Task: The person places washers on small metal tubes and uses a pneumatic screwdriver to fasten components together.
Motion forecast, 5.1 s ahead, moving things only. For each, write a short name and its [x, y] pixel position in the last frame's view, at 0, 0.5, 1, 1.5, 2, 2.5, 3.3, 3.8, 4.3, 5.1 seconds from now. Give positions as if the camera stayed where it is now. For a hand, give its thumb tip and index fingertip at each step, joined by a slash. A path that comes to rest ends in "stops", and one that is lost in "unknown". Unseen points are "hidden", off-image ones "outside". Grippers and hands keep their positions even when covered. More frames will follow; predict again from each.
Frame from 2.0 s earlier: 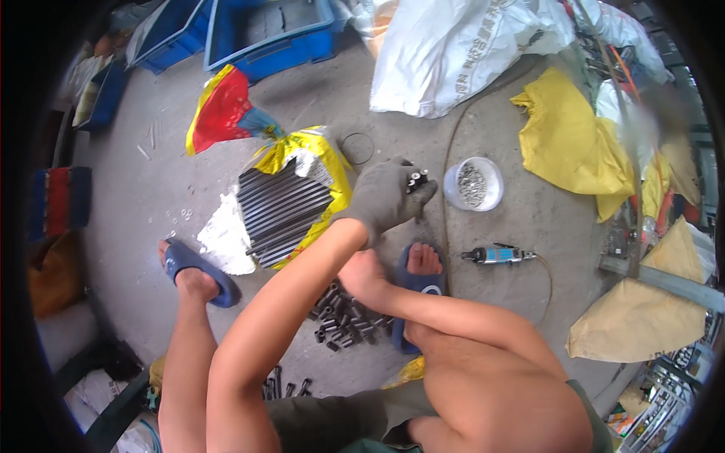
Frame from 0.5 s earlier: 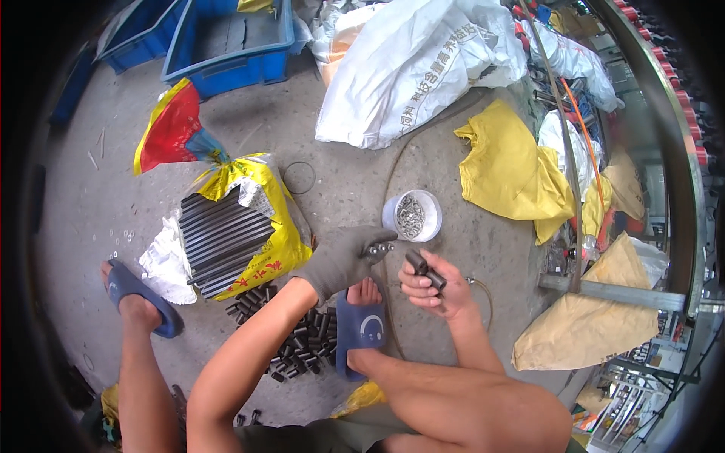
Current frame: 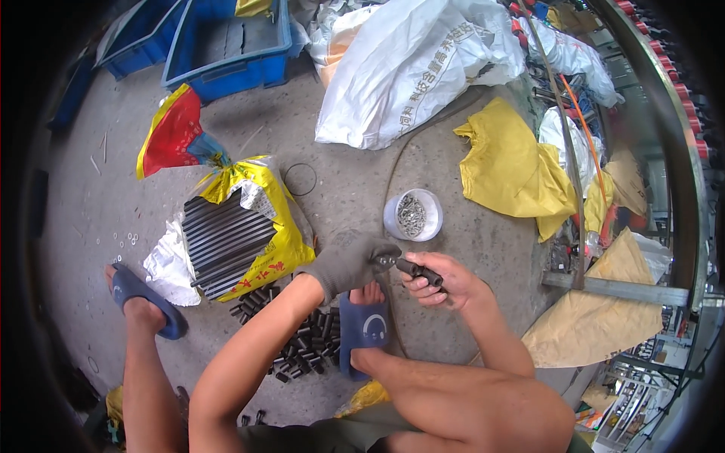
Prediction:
bunch of thin metal tubes: [384, 260] [390, 262] [389, 262] [389, 256] [385, 248] [384, 252] [382, 242] [386, 241] hidden hidden
bunch of short black sleeves: [421, 273] [427, 269] [428, 264] [425, 259] [446, 223] [400, 254] [389, 241] [397, 236] [396, 248] hidden
left hand: [381, 269]/[394, 254] [390, 267]/[399, 246] [390, 265]/[402, 242] [384, 257]/[396, 232] [391, 250]/[398, 229] [397, 257]/[402, 242] [392, 250]/[390, 234] [394, 250]/[397, 233] [391, 262]/[395, 248] [394, 265]/[402, 241]
right hand: [411, 250]/[412, 276] [413, 247]/[421, 269] [407, 253]/[421, 268] [404, 242]/[413, 258] [421, 226]/[426, 222] [396, 258]/[402, 242] [399, 244]/[396, 230] [409, 243]/[410, 220] [392, 262]/[395, 248] [402, 267]/[401, 254]

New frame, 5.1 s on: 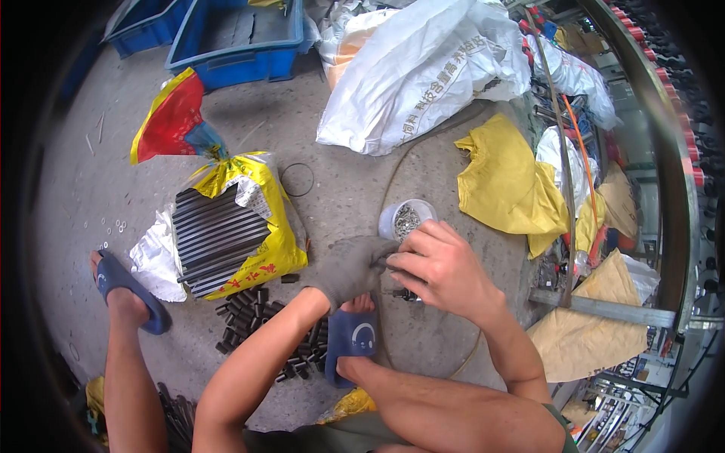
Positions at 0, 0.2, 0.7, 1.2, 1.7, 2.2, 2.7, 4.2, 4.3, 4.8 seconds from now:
bunch of thin metal tubes: hidden hidden hidden hidden [355, 250] [365, 258] [376, 253] [381, 252] [383, 254] [382, 258]
bunch of short black sleeves: hidden hidden hidden hidden [355, 250] [365, 258] [376, 253] [382, 252] [384, 254] [383, 258]
small silver screws with washers: hidden hidden hidden hidden hidden [414, 223] [405, 247] [389, 264] [385, 260] [384, 255]
left hand: [389, 274]/[398, 251] [390, 273]/[398, 248] [376, 272]/[380, 239] [378, 273]/[374, 217] [379, 253]/[374, 226] [387, 259]/[382, 241] [399, 261]/[391, 238] [397, 264]/[390, 236] [396, 266]/[392, 238] [398, 268]/[396, 243]
right hand: [399, 278]/[401, 265] [399, 270]/[401, 257] [379, 262]/[380, 250] [344, 285]/[344, 235] [410, 239]/[406, 223] [413, 230]/[411, 220] [415, 244]/[406, 240] [392, 269]/[396, 281] [385, 268]/[389, 282] [386, 263]/[395, 251]

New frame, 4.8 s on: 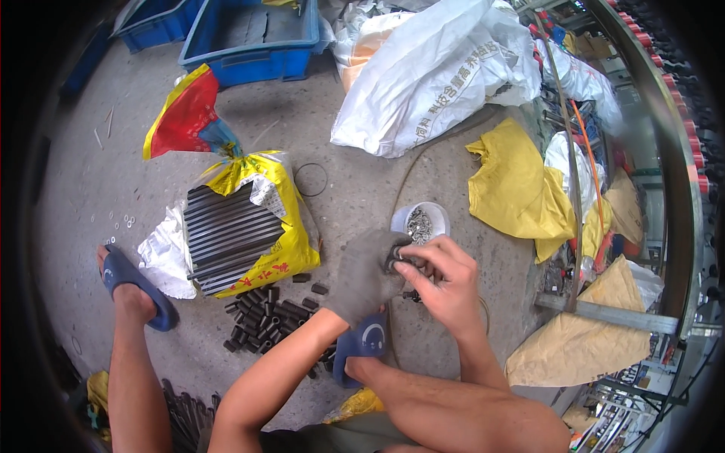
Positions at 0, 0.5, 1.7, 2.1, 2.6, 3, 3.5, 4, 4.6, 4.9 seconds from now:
blue and silver pneumatic screwdriver: [413, 296] [437, 294] [527, 276] [523, 276] [484, 254] [511, 257] [497, 165] [502, 240] [518, 246] [518, 247]
bunch of thin metal tubes: [395, 259] [369, 254] [399, 261] [403, 249] [399, 249] [396, 248] [386, 212] [391, 240] [409, 241] [407, 244]
bunch of short black sleeves: [397, 259] [369, 254] [399, 261] [404, 250] [399, 249] [396, 248] [386, 212] [391, 240] [409, 241] [407, 244]
small silver screws with washers: [399, 257] [370, 254] hidden hidden hidden hidden hidden hidden hidden hidden
left hand: [410, 270]/[409, 245] [401, 260]/[387, 236] [416, 264]/[408, 253] [420, 263]/[409, 250] [417, 246]/[415, 234] [416, 256]/[403, 248] [419, 222]/[414, 206] [415, 251]/[401, 239] [428, 253]/[411, 239] [426, 257]/[412, 242]
right hand: [400, 265]/[409, 253] [432, 285]/[427, 293] [479, 251]/[502, 206] [457, 247]/[479, 225] [436, 234]/[442, 228] [453, 236]/[468, 217] [427, 174]/[440, 160] [430, 227]/[448, 203] [453, 230]/[472, 208] [459, 233]/[473, 200]

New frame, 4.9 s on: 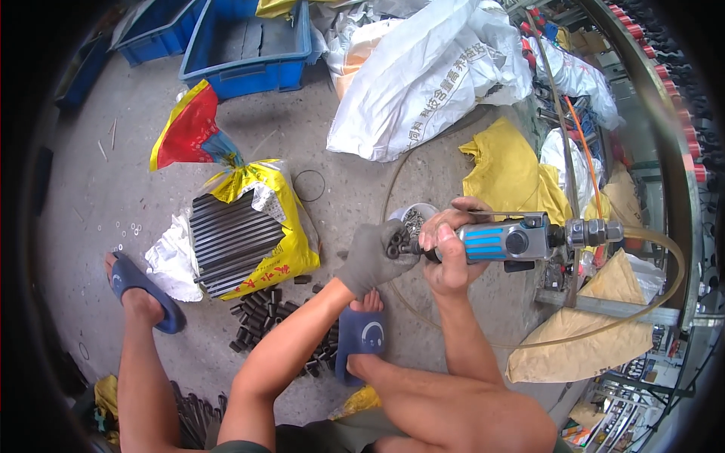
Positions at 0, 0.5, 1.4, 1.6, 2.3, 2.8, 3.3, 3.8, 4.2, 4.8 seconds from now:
blue and silver pneumatic screwdriver: [501, 240] [496, 249] [508, 232] [509, 235] [496, 238] [485, 260] [481, 260] [504, 251] [486, 215] [491, 240]
bunch of thin metal tubes: [401, 243] [402, 245] [398, 237] [397, 239] [395, 241] [392, 252] [392, 248] [390, 259] [399, 252] [401, 260]
bunch of short black sleeves: [401, 243] [402, 245] [403, 236] [401, 237] [397, 241] [393, 252] [393, 247] [391, 258] [401, 251] [403, 260]
left hand: [419, 255]/[405, 241] [421, 257]/[408, 240] [408, 258]/[414, 228] [412, 258]/[417, 229] [415, 264]/[410, 222] [411, 263]/[398, 245] [412, 257]/[398, 246] [411, 264]/[399, 254] [418, 261]/[408, 246] [419, 266]/[414, 230]
right hand: [444, 230]/[457, 198] [429, 242]/[448, 208] [464, 223]/[474, 190] [465, 226]/[476, 192] [439, 231]/[454, 197] [419, 251]/[435, 217] [418, 247]/[434, 220] [442, 244]/[462, 200] [425, 220]/[438, 190] [431, 238]/[448, 207]

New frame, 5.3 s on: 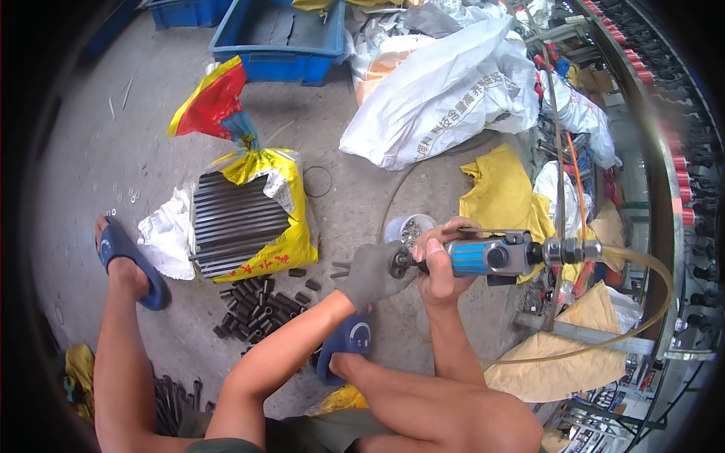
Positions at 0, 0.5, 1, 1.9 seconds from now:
blue and silver pneumatic screwdriver: [487, 256] [483, 248] [482, 256] [436, 285]
bunch of thin metal tubes: [398, 264] [398, 266] [394, 268] [352, 228]
bunch of short black sleeves: [399, 264] [398, 266] [394, 268] [352, 223]
left hand: [415, 273]/[405, 261] [409, 273]/[407, 260] [406, 273]/[403, 268] [380, 230]/[368, 240]
right hand: [432, 243]/[449, 221] [437, 238]/[450, 223] [436, 244]/[450, 226] [447, 275]/[430, 275]

